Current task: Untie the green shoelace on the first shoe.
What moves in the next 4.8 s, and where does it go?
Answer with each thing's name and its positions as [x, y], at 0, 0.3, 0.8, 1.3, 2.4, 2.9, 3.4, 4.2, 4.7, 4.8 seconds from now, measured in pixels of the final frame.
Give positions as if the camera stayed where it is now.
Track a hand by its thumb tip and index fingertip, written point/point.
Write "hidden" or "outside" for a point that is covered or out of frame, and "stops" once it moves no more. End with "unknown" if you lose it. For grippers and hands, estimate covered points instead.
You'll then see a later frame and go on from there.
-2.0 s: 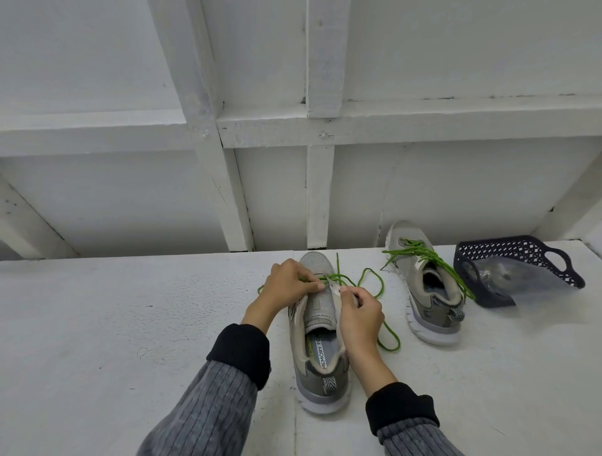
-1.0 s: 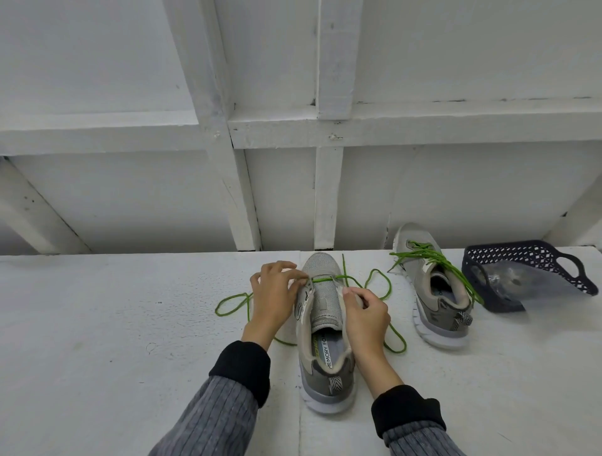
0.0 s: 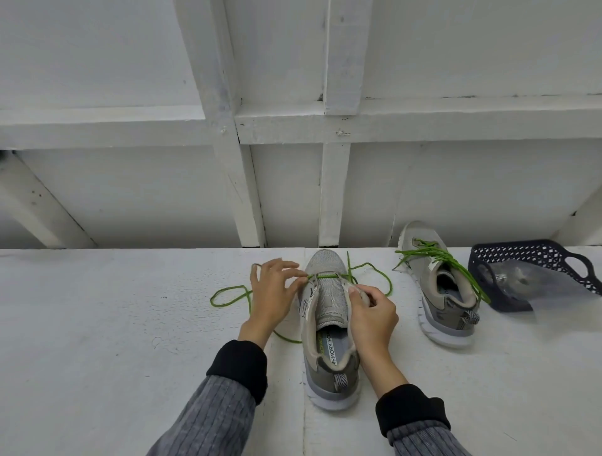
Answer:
grey sneaker: [330, 331] [329, 331] [330, 331] [330, 331] [329, 331] [330, 331] [330, 331] [357, 305] stops
green shoelace: [309, 277] [276, 275] [251, 288] [236, 291] [232, 286] [238, 288] [234, 289] [238, 291] stops
left hand: [304, 274]/[305, 272] [274, 273]/[276, 275] [306, 276]/[309, 275] [280, 278]/[281, 258] [266, 275]/[269, 278] [302, 280]/[307, 276] [281, 280]/[280, 267] [279, 303]/[283, 294] [255, 288]/[259, 285] [252, 287]/[258, 284]
right hand: [354, 287]/[352, 284] [354, 288]/[352, 284] [355, 287]/[353, 285] [354, 288]/[352, 285] [354, 288]/[352, 286] [355, 289]/[352, 287] [355, 288]/[351, 286] [374, 263]/[372, 264] [310, 281]/[303, 276] [292, 313]/[292, 309]

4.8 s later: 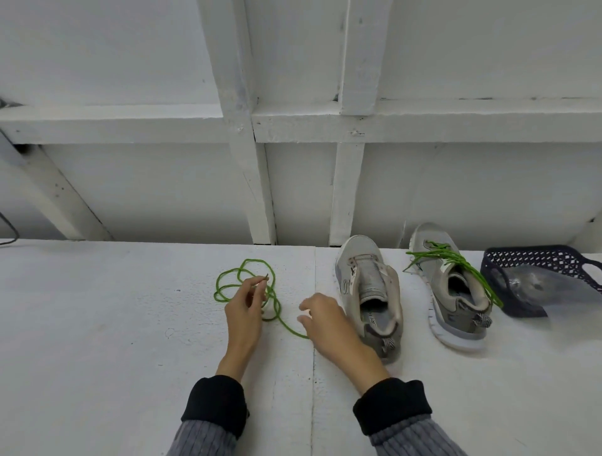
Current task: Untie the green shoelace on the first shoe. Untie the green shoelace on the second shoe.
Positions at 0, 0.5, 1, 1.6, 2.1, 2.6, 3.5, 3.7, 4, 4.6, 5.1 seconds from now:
green shoelace: [246, 289] [247, 287] [256, 296] [305, 240] [328, 250] [342, 246] [378, 249] [344, 240] [325, 249] [322, 258] [363, 253]
left hand: [262, 282]/[269, 280] [289, 286]/[294, 290] [310, 279]/[304, 285] [294, 208]/[296, 228] [338, 177]/[350, 195] [277, 210]/[287, 219] [354, 242]/[359, 263] [316, 216]/[340, 219] [291, 208]/[299, 225] [302, 202]/[307, 220] [377, 248]/[382, 263]
right hand: [301, 310]/[302, 306] [304, 297]/[300, 293] [317, 283]/[310, 274] [419, 261]/[413, 256] [331, 252]/[331, 239] [391, 237]/[379, 255] [430, 219]/[410, 238] [386, 233]/[371, 250] [356, 253]/[348, 248] [352, 254]/[345, 252] [383, 250]/[383, 245]

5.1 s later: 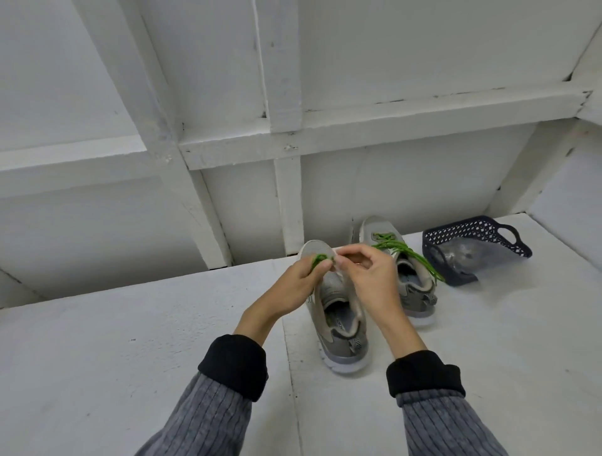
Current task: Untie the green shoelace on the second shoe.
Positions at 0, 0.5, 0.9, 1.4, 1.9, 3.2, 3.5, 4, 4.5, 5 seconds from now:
grey sneaker: [335, 307] [335, 307] [335, 307] [335, 307] [335, 301] [208, 337] stops
grey sneaker: [403, 273] [403, 273] [403, 273] [403, 273] [406, 271] [324, 328] [325, 323] stops
green shoelace: [320, 260] [510, 273] [516, 317] [542, 322] stops
green shoelace: [395, 246] [395, 246] [395, 246] [395, 246] [395, 246] [395, 246] [395, 246] [321, 287] [314, 284] [312, 284]
left hand: [331, 256]/[337, 269] [545, 269]/[536, 289] [581, 330]/[549, 308] [466, 278]/[465, 274] [374, 319]/[344, 309] [247, 333]/[244, 328] [311, 303]/[313, 301] [315, 285]/[321, 281] [224, 257]/[230, 260] [259, 263]/[261, 267]
right hand: [336, 257]/[335, 252] [581, 298]/[574, 293] outside [550, 288]/[539, 282] [401, 297]/[409, 291] [318, 339]/[320, 331] [347, 298]/[341, 291] [334, 291]/[329, 291] [332, 294]/[328, 287] [327, 287]/[328, 292]

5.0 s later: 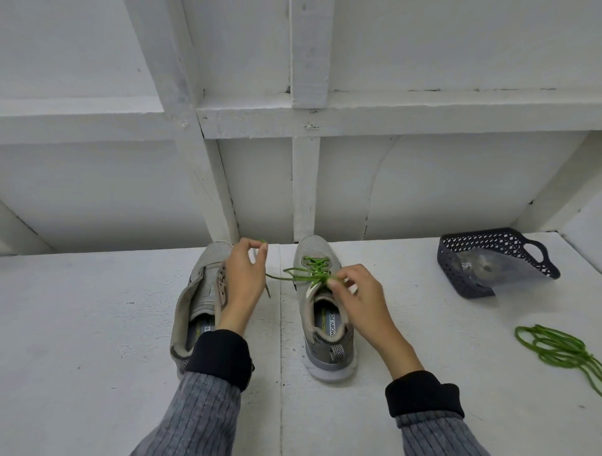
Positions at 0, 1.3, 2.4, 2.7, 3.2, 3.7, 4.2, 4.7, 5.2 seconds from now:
grey sneaker: [325, 310] [325, 310] [325, 310] [325, 310] [325, 310] [325, 310] [317, 313] [335, 312] [364, 323]
green shoelace: [315, 274] [320, 277] [316, 260] [316, 259] [316, 253] [316, 270] [332, 274] stops
left hand: [263, 244]/[265, 248] [327, 263]/[307, 294] [269, 246]/[277, 246] [259, 232]/[267, 213] [255, 207]/[256, 198] [269, 263]/[266, 247] [304, 282]/[303, 283] [320, 280]/[319, 279] [337, 293]/[340, 287]
right hand: [330, 278]/[330, 283] [325, 278]/[326, 288] [365, 249]/[366, 251] [364, 238]/[369, 253] [377, 199]/[371, 204] [394, 246]/[391, 247] [331, 281]/[330, 283] [350, 286]/[351, 293] [368, 294]/[367, 285]

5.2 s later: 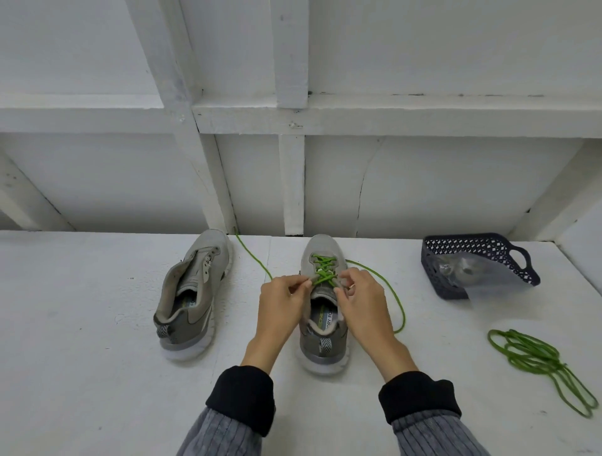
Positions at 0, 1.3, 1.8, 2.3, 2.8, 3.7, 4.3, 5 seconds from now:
grey sneaker: [324, 307] [303, 307] stops
green shoelace: [325, 271] [318, 273] [310, 271] [309, 272] [324, 278] [315, 267] [313, 265] [310, 270]
left hand: [308, 280]/[312, 275] [305, 284]/[303, 283] [294, 290]/[292, 287] [294, 291]/[293, 287] [296, 290]/[293, 287] [310, 269]/[310, 270] [315, 277]/[315, 279] [314, 280]/[312, 284]
right hand: [337, 284]/[337, 275] [344, 255]/[342, 259] [319, 271]/[319, 272] [305, 289]/[307, 288] [369, 280]/[372, 281] [330, 285]/[327, 295] stops

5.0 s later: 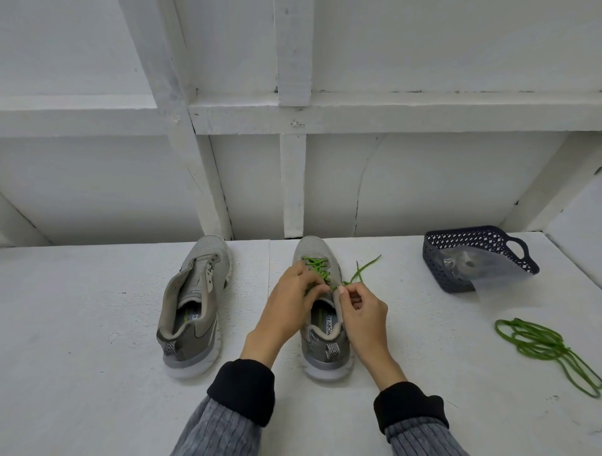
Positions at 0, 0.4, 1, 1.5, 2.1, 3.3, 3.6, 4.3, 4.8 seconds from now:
left hand: [326, 282]/[324, 286] [274, 259]/[278, 270] [263, 267]/[269, 274] [312, 276]/[311, 282] [304, 279]/[304, 282] [306, 289]/[304, 286] stops
right hand: [341, 287]/[339, 296] [341, 288]/[340, 298] [342, 288]/[341, 299] [333, 281]/[337, 286] [343, 276]/[342, 282] [324, 268]/[318, 268] [346, 249]/[342, 252] [330, 259]/[330, 269] [371, 258]/[368, 262]

